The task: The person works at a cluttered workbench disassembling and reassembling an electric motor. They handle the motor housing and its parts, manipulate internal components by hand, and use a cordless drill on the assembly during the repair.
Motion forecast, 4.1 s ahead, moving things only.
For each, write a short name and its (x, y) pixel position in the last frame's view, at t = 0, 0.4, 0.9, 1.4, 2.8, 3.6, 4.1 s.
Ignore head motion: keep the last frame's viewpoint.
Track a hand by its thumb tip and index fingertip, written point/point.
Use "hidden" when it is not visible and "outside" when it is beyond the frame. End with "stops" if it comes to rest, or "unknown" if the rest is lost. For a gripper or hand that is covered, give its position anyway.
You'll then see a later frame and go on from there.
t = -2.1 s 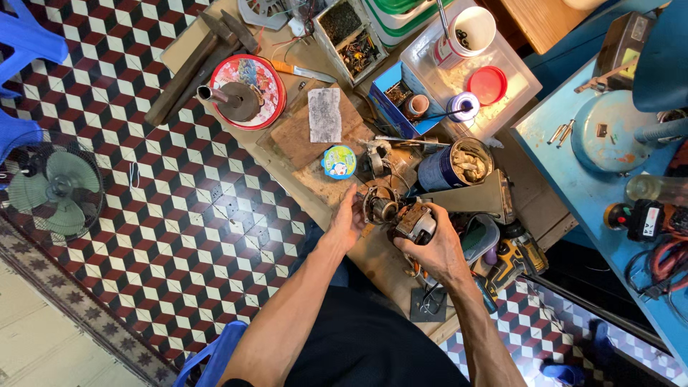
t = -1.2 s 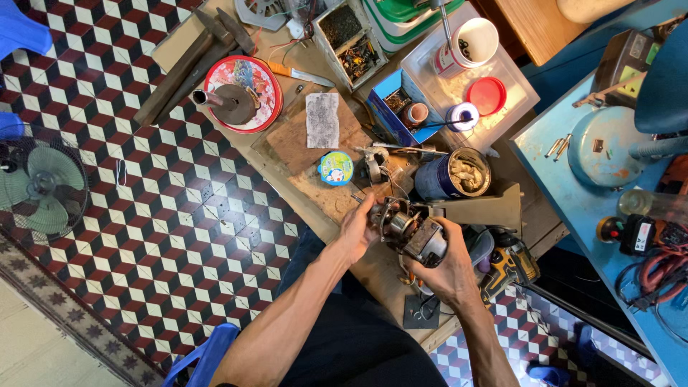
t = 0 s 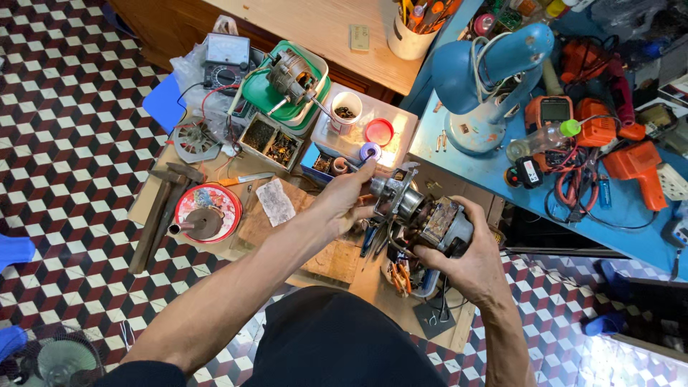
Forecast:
electric fan motor with bracket: (430, 218) (453, 230) (476, 232) (475, 228) (469, 220) (457, 215) (438, 209)
left hand: (373, 161)/(389, 174) (400, 175)/(414, 186) (434, 195)/(429, 191) (436, 194)/(433, 189) (413, 176)/(428, 185) (405, 180)/(421, 189) (396, 189)/(404, 190)
right hand: (421, 254)/(452, 202) (443, 262)/(472, 216) (465, 266)/(498, 218) (461, 260)/(493, 214) (460, 251)/(493, 206) (458, 250)/(492, 201) (438, 243)/(460, 188)

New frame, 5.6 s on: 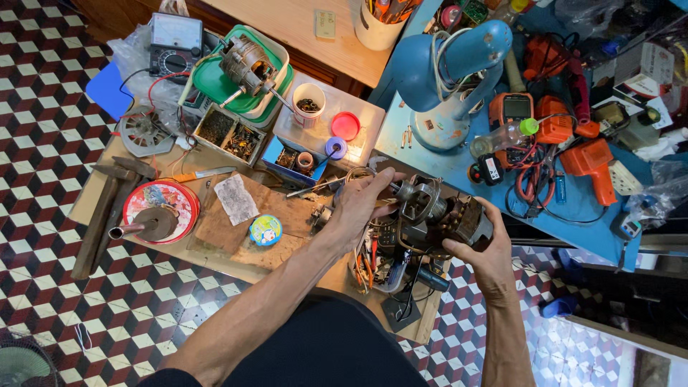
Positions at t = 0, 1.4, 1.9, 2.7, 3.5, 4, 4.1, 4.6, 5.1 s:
electric fan motor with bracket: (448, 215) (441, 209) (423, 203) (414, 196) (399, 191) (398, 191) (398, 191) (399, 193) (384, 191)
left hand: (387, 171)/(406, 180) (374, 173)/(390, 178) (363, 170)/(375, 176) (393, 185)/(387, 173) (387, 188)/(378, 172) (383, 189)/(376, 173) (384, 189)/(376, 174) (387, 192)/(381, 174) (372, 189)/(354, 165)
right hand: (445, 243)/(470, 200) (435, 241)/(458, 190) (423, 238)/(445, 185) (403, 228)/(426, 178) (387, 220)/(405, 170) (385, 220)/(402, 170) (386, 221)/(402, 171) (386, 222)/(405, 170) (372, 222)/(390, 169)

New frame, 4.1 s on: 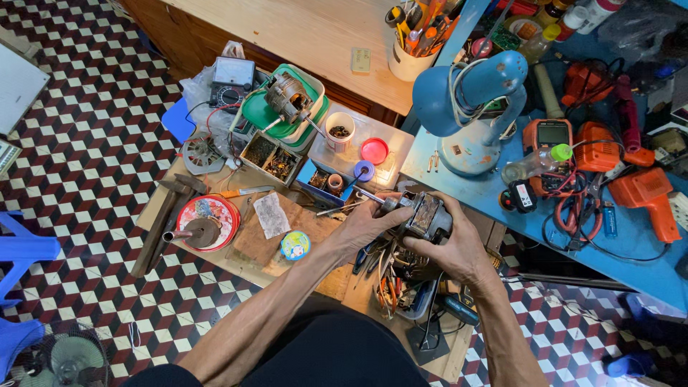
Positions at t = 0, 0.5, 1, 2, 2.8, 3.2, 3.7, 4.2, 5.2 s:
electric fan motor with bracket: (423, 216) (424, 217) (409, 215) (356, 214) (363, 242) (366, 242) (361, 247) (317, 239) (309, 234)
small metal screw: hidden hidden hidden hidden hidden hidden (419, 156) (442, 169) (316, 222)
left hand: (407, 213)/(403, 199) (410, 215)/(407, 199) (394, 212)/(381, 189) (380, 232)/(328, 196) (384, 263)/(339, 218) (382, 264)/(337, 220) (380, 267)/(334, 224) (327, 245)/(292, 229) (319, 241)/(293, 225)
right hand: (409, 245)/(428, 196) (409, 246)/(430, 195) (394, 245)/(416, 194) (358, 239)/(366, 188) (313, 201)/(330, 215) (313, 205)/(323, 210) (307, 208)/(318, 212) (446, 169)/(448, 169) (325, 224)/(327, 220)

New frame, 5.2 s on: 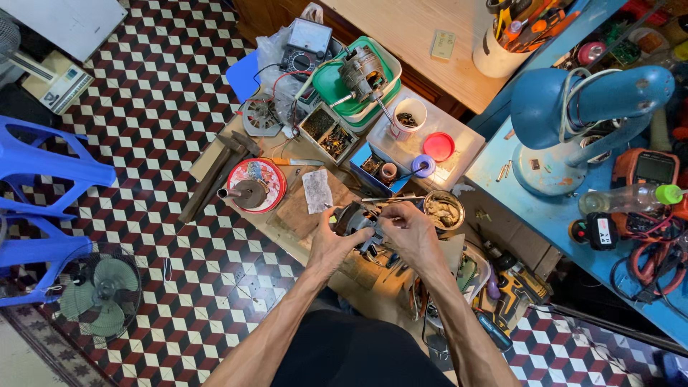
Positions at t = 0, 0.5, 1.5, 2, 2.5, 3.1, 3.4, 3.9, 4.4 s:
clear plastic bottle with green cap: (628, 199) (628, 199) (628, 199) (628, 199) (628, 199) (628, 199) (643, 213) (597, 247) (382, 274)
left hand: (369, 234)/(343, 210) (368, 237)/(342, 213) (373, 237)/(342, 214) (372, 240)/(339, 218) (364, 229)/(337, 210) (353, 228)/(331, 216) (355, 221)/(333, 209) (359, 215)/(341, 202) (358, 216)/(338, 202)
right hand: (380, 218)/(381, 214) (382, 221)/(383, 216) (375, 220)/(377, 216) (369, 215)/(374, 214) (428, 212)/(426, 209) (602, 290)/(597, 282) (622, 225)/(679, 233) (559, 254)/(588, 237) (368, 273)/(385, 270)

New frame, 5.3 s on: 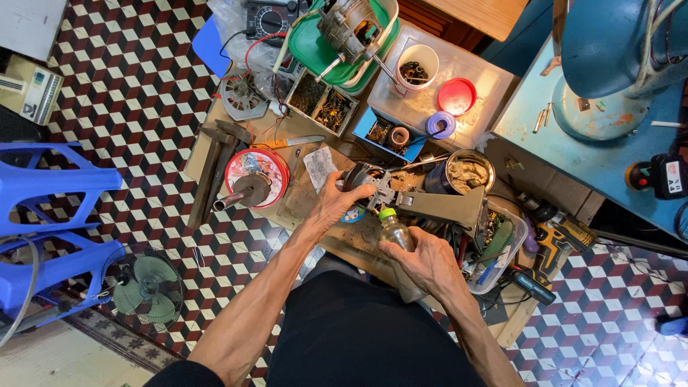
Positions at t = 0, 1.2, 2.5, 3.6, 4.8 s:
right hand: (384, 246)/(402, 251) (383, 246)/(401, 249) (400, 224)/(389, 242) (399, 232)/(389, 250) (405, 241)/(403, 259)

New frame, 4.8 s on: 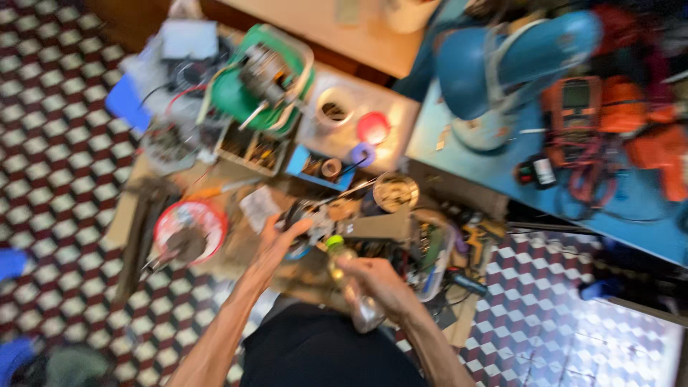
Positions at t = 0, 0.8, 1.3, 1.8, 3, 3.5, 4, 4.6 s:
clear plastic bottle with green cap: (354, 284) (528, 159) (527, 151) stops
small metal screw: hidden hidden (443, 134) (443, 134) (443, 134) (443, 134) (441, 136) (403, 180)
left hand: (305, 224)/(292, 217) (304, 227)/(280, 220) (310, 225)/(286, 218) (314, 230)/(287, 221) (318, 230)/(285, 219) (321, 227)/(291, 214) (319, 233)/(293, 222) (313, 236)/(287, 223)
right hand: (348, 261)/(350, 279) (513, 158)/(547, 151) (400, 226)/(403, 219) (324, 235)/(336, 234) (328, 233)/(339, 237) (330, 227)/(338, 233) (434, 142)/(444, 143) (409, 186)/(408, 188)

